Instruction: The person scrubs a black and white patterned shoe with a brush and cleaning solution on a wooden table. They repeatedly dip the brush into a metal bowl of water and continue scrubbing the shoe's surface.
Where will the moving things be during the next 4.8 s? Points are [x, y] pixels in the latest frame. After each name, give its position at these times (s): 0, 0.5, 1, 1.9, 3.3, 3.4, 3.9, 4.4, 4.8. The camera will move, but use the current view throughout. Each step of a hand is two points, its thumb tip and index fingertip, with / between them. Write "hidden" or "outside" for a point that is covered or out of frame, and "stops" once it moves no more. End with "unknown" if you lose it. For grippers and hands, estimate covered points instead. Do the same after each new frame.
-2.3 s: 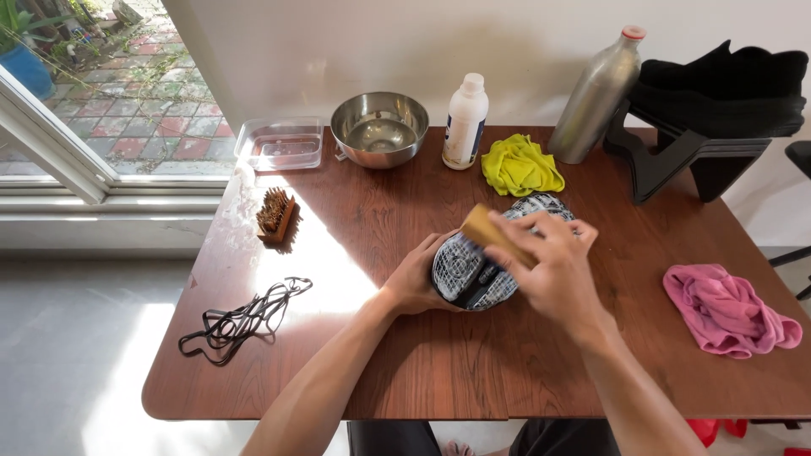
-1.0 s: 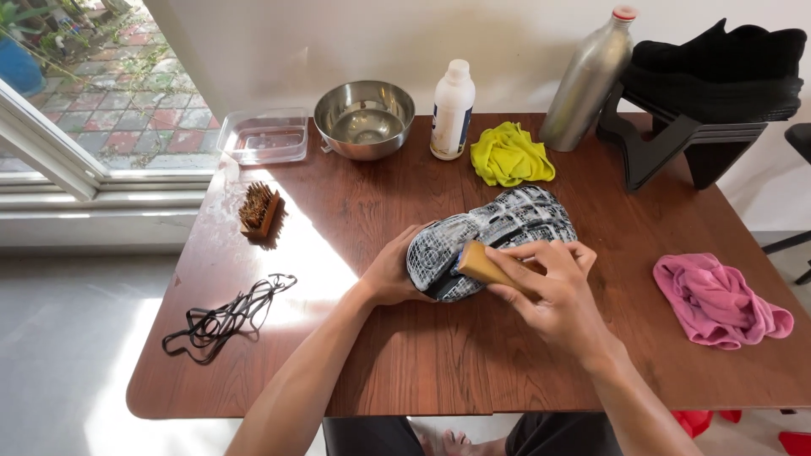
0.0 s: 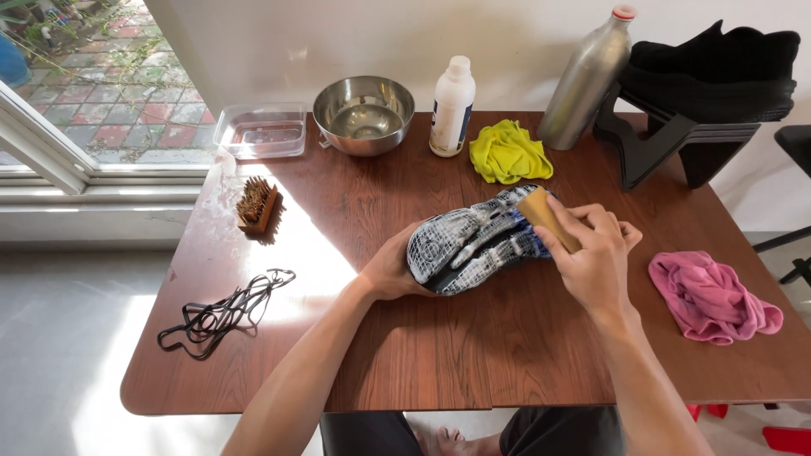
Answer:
wooden brush with blue bristles: [546, 220] [544, 216] [553, 212] [504, 218] [512, 220] [478, 233] [477, 246] [501, 221] [495, 215]
right hand: [535, 236]/[545, 204] [535, 227]/[545, 197] [544, 219]/[555, 189] [496, 230]/[503, 198] [501, 228]/[513, 196] [470, 248]/[476, 212] [473, 262]/[473, 225] [491, 231]/[498, 197] [483, 228]/[489, 195]

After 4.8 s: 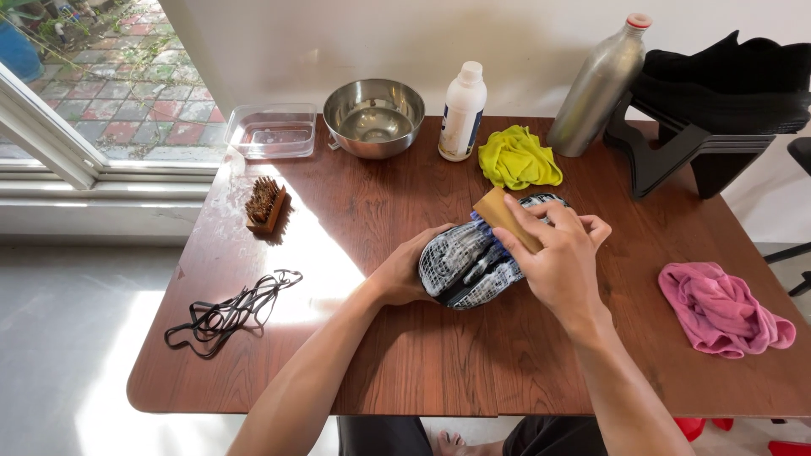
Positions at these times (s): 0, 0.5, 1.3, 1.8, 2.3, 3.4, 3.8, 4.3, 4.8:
wooden brush with blue bristles: [507, 222] [563, 209] [532, 231] [556, 220] [571, 211] [560, 213] [580, 210] [562, 218] [566, 212]
left hand: [451, 307]/[456, 228] [450, 307]/[455, 225] [446, 309]/[450, 229] [444, 307]/[449, 232] [445, 305]/[450, 230] [443, 303]/[448, 232] [439, 296]/[445, 228] [435, 292]/[443, 222] [437, 290]/[445, 224]
right hand: [493, 234]/[501, 201] [546, 218]/[562, 191] [519, 241]/[534, 209] [546, 238]/[559, 205] [559, 229]/[570, 195] [560, 226]/[571, 194] [572, 226]/[588, 188] [557, 235]/[571, 191] [557, 228]/[570, 193]

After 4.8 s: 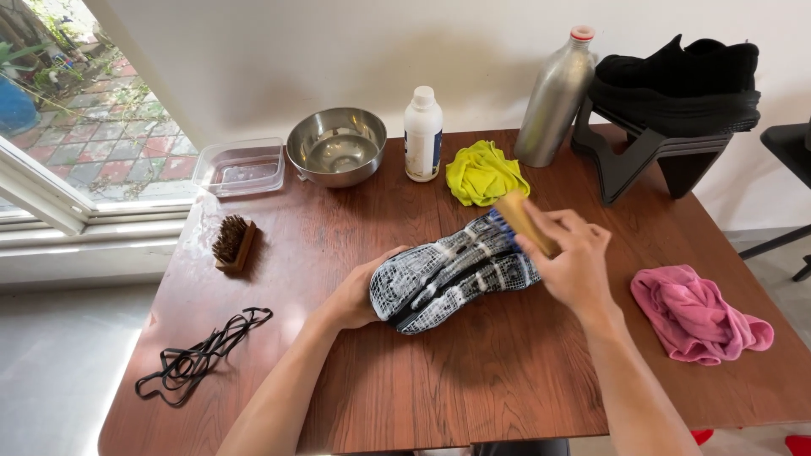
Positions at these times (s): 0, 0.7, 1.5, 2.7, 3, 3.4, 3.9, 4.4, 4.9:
wooden brush with blue bristles: [525, 225] [533, 228] [530, 221] [522, 235] [546, 227] [550, 240] [558, 253] [539, 239] [545, 230]
right hand: [517, 242]/[526, 207] [529, 247]/[532, 210] [525, 243]/[529, 208] [522, 254]/[528, 211] [538, 245]/[551, 207] [552, 259]/[552, 223] [559, 271]/[552, 231] [537, 260]/[537, 218] [542, 248]/[543, 209]

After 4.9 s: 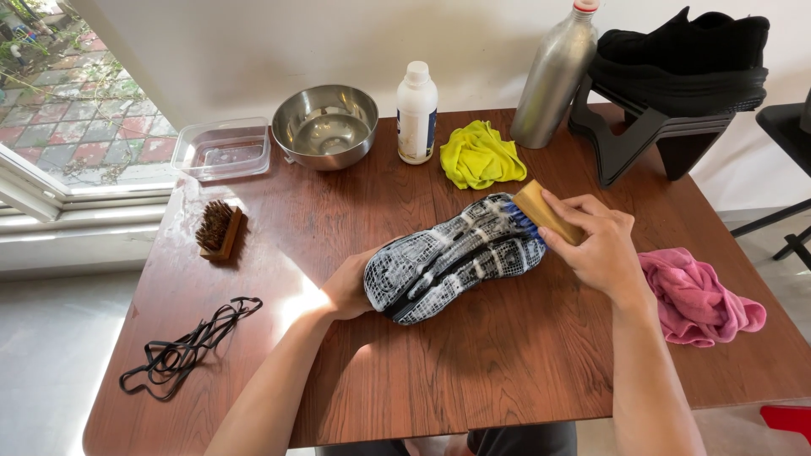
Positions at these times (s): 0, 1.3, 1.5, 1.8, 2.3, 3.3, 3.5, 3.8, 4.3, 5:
wooden brush with blue bristles: [545, 214] [539, 203] [520, 215] [536, 210] [544, 219] [527, 214] [540, 223] [552, 227] [521, 209] [544, 225]
right hand: [541, 232]/[542, 192] [532, 222]/[543, 187] [514, 228]/[520, 191] [527, 228]/[536, 187] [545, 238]/[545, 199] [522, 233]/[529, 193] [536, 238]/[538, 200] [549, 238]/[548, 201] [520, 225]/[522, 192] [547, 239]/[543, 208]

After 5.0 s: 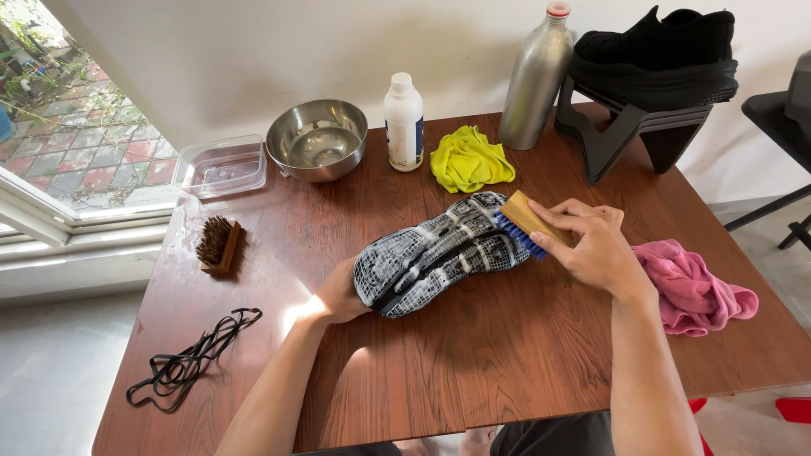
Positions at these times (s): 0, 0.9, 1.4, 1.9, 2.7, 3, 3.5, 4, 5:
black shoe with soapy patterned sole: [442, 255] [431, 238] [431, 245] [440, 262] [447, 270] stops
wooden brush with blue bristles: [531, 224] [547, 229] [534, 225] [519, 211] [498, 224] [494, 230] [473, 259] [532, 209] [517, 214]
left hand: [399, 309]/[397, 259] [399, 292]/[384, 249] [397, 313]/[392, 251] [399, 323]/[396, 258] [405, 325]/[401, 261] [406, 323]/[403, 259] [406, 318]/[403, 255] stops
right hand: [535, 238]/[529, 208] [546, 235]/[541, 206] [530, 229]/[526, 201] [514, 223]/[522, 190] [496, 240]/[500, 205] [491, 252]/[493, 216] [477, 279]/[471, 244] [530, 227]/[533, 190] [511, 229]/[516, 196]

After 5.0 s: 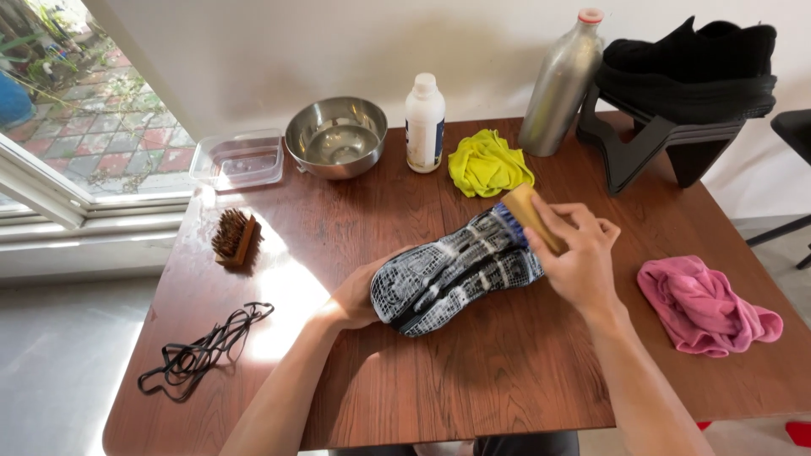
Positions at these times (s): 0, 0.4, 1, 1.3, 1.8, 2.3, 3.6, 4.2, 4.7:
wooden brush with blue bristles: [531, 220] [530, 219] [529, 206] [526, 208] [539, 212] [551, 211] [510, 226] [547, 210] [548, 208]
right hand: [524, 234]/[531, 201] [524, 232]/[528, 201] [544, 223]/[541, 193] [519, 230]/[537, 194] [528, 220]/[544, 194] [540, 216]/[566, 196] [502, 235]/[524, 204] [534, 216]/[556, 197] [535, 216]/[558, 198]

